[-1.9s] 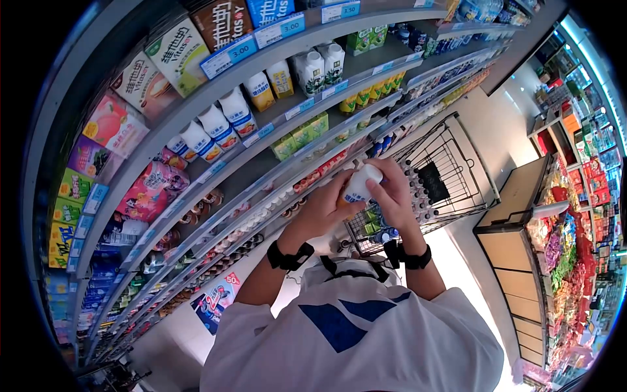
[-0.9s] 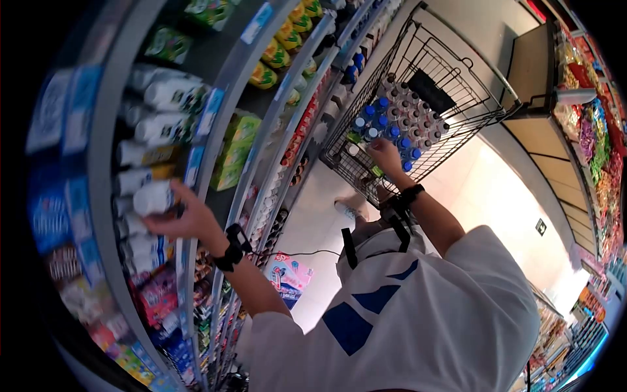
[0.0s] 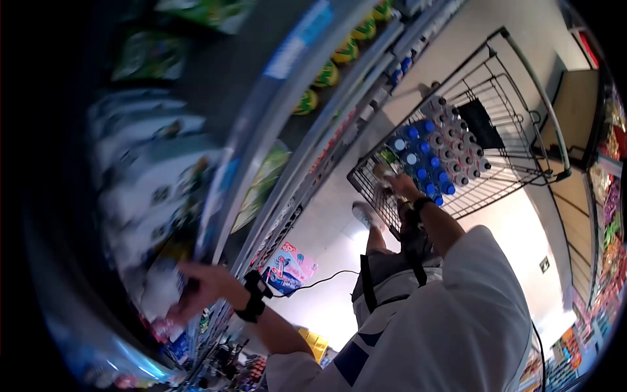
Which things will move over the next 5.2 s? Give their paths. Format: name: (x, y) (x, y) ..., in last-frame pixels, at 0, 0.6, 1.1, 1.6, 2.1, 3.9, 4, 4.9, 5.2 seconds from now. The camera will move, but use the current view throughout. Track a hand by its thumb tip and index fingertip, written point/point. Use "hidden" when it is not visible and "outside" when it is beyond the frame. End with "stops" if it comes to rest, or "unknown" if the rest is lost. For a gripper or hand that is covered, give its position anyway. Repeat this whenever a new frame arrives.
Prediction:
white yogurt bottle with yellow label: (164, 289) (170, 278) (156, 278) (153, 283) (152, 273) (159, 274) stops
white yogurt bottle with yellow label: (384, 174) (338, 250) (164, 294) (158, 262) (157, 253) stops
blue drink bottle with pale blue cap: (418, 234) (418, 234) (418, 234) (418, 234) hidden (422, 209) (419, 205) (388, 258) (329, 305)
left hand: (174, 258)/(163, 303) (177, 269)/(148, 305) (173, 283)/(146, 308) (173, 292)/(146, 311) (174, 289)/(159, 295) (346, 306)/(344, 302) (344, 306)/(342, 303) (336, 273)/(328, 262) (288, 298)/(304, 278)
right hand: (383, 176)/(392, 183) (350, 276)/(381, 251) (158, 338)/(188, 317) (132, 308)/(159, 283) (406, 258)/(408, 241) (410, 211)/(414, 202) (409, 203)/(412, 198) (387, 260)/(388, 245) (352, 319)/(347, 308)

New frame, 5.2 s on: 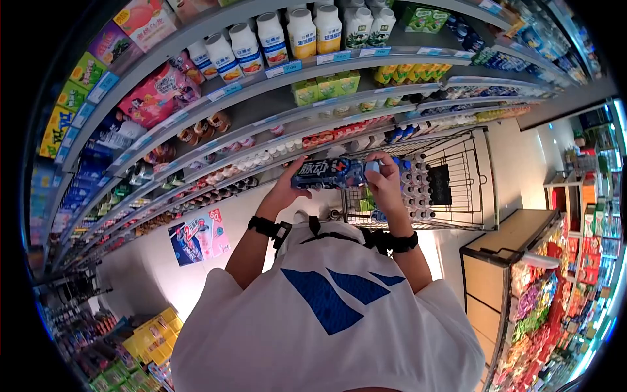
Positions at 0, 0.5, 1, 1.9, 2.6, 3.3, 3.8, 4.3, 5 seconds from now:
blue drink bottle with pale blue cap: (333, 173) (330, 166) (423, 158) (486, 144) (492, 68) (476, 50) stops
left hand: (296, 156)/(311, 158) (320, 185)/(315, 161) (377, 181)/(382, 156) (412, 171)/(411, 155) (375, 140)/(381, 130) (365, 159)/(363, 148) (369, 161)/(370, 150) (376, 159)/(380, 151) (372, 163)/(372, 155)
right hand: (366, 170)/(368, 159) (351, 168)/(355, 157) (399, 152)/(389, 144) (464, 143)/(460, 139) (479, 76)/(489, 78) (464, 62)/(475, 54) (438, 148)/(440, 144) (406, 259)/(404, 260) (413, 182)/(418, 180)

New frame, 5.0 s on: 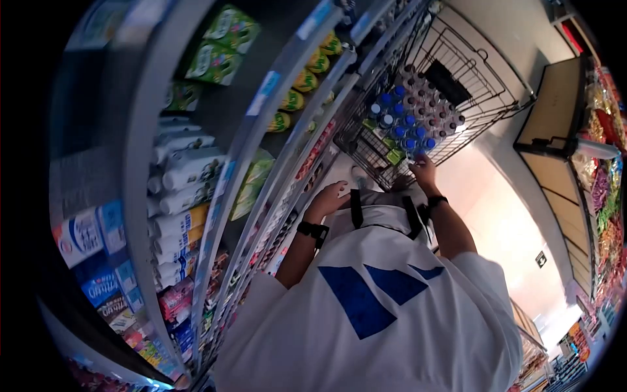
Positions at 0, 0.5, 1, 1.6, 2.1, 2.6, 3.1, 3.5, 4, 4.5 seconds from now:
small green drink carton: (394, 157) (389, 155) (385, 160) (343, 162) (268, 128) (190, 110) (201, 108) (202, 106) (202, 102) (203, 101)
small green drink carton: (397, 150) (394, 148) (392, 157) (363, 157) (396, 150) (413, 141) (375, 75) (262, 17) (262, 8) (265, 5)
left hand: (348, 195)/(345, 181) (344, 224)/(341, 218) (342, 209)/(340, 200) (362, 182)/(340, 145) (300, 149)/(261, 102) (176, 122)/(148, 120) (190, 113)/(163, 111) (196, 118)/(167, 109) (196, 118)/(161, 113) (193, 116)/(162, 113)
right hand: (409, 163)/(415, 154) (388, 163)/(398, 149) (380, 163)/(393, 156) (360, 183)/(364, 135) (394, 168)/(399, 115) (406, 153)/(418, 116) (378, 92)/(383, 42) (286, 16)/(235, 5) outside outside

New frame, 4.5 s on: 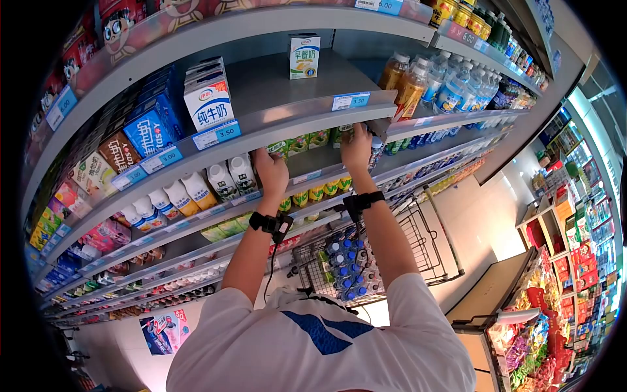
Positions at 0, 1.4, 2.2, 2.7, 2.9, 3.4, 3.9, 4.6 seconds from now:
left hand: (273, 151)/(264, 131) (290, 156)/(273, 136) (294, 161)/(285, 140) (295, 164)/(284, 144) (295, 165)/(285, 144) (324, 179)/(326, 161) (335, 178)/(333, 164) (315, 174)/(310, 157)
right hand: (348, 132)/(352, 114) (334, 137)/(348, 116) (335, 136)/(346, 124) (341, 134)/(356, 120) (344, 138)/(350, 125) (364, 281)/(365, 278) (355, 291)/(356, 288) (328, 272)/(333, 265)

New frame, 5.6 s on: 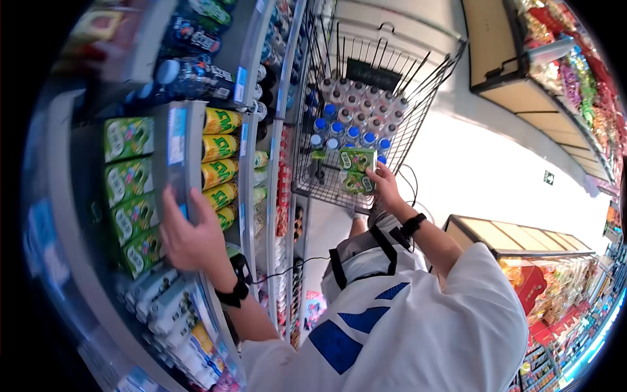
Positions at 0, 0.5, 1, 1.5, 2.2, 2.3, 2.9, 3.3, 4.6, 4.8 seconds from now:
small green drink carton: (357, 181) (390, 207) (351, 253) (274, 229) (139, 276) (139, 267) (148, 278) (150, 275) (156, 263) (156, 263)
small green drink carton: (358, 160) (412, 176) (352, 224) (437, 165) (413, 150) (418, 148) (258, 162) (129, 234) (145, 224) (145, 224)
left hand: (191, 186)/(169, 182) (200, 216)/(158, 203) (348, 281)/(316, 231) (267, 247)/(274, 230) (143, 278)/(124, 273) (142, 270)/(125, 267) (145, 272)/(124, 293) (145, 271)/(126, 291) (243, 267)/(212, 269) (321, 249)/(308, 231)
right hand: (368, 168)/(367, 159) (431, 205)/(420, 176) (387, 238)/(378, 202) (454, 189)/(432, 171) (413, 180)/(404, 151) (413, 174)/(401, 145) (253, 196)/(235, 152) (142, 255)/(114, 233) (357, 186)/(351, 173) (401, 199)/(396, 190)

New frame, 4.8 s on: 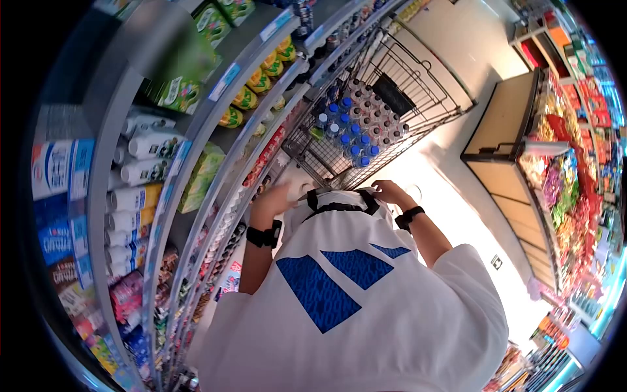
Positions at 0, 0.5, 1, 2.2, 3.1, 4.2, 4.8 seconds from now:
small green drink carton: (316, 132) (316, 132) (315, 134) (331, 135) (308, 86) (217, 30) (219, 29)
left hand: (295, 188)/(292, 169) (328, 170)/(327, 161) (319, 141)/(310, 133) (338, 139)/(319, 123) (298, 99)/(301, 69) (239, 30)/(220, 10) (301, 127)/(301, 111)
right hand: (372, 191)/(371, 183) (394, 156)/(396, 158) (402, 145)/(409, 148) (400, 142)/(409, 142) (326, 97)/(324, 69) (404, 214)/(404, 211) (412, 256)/(411, 254)

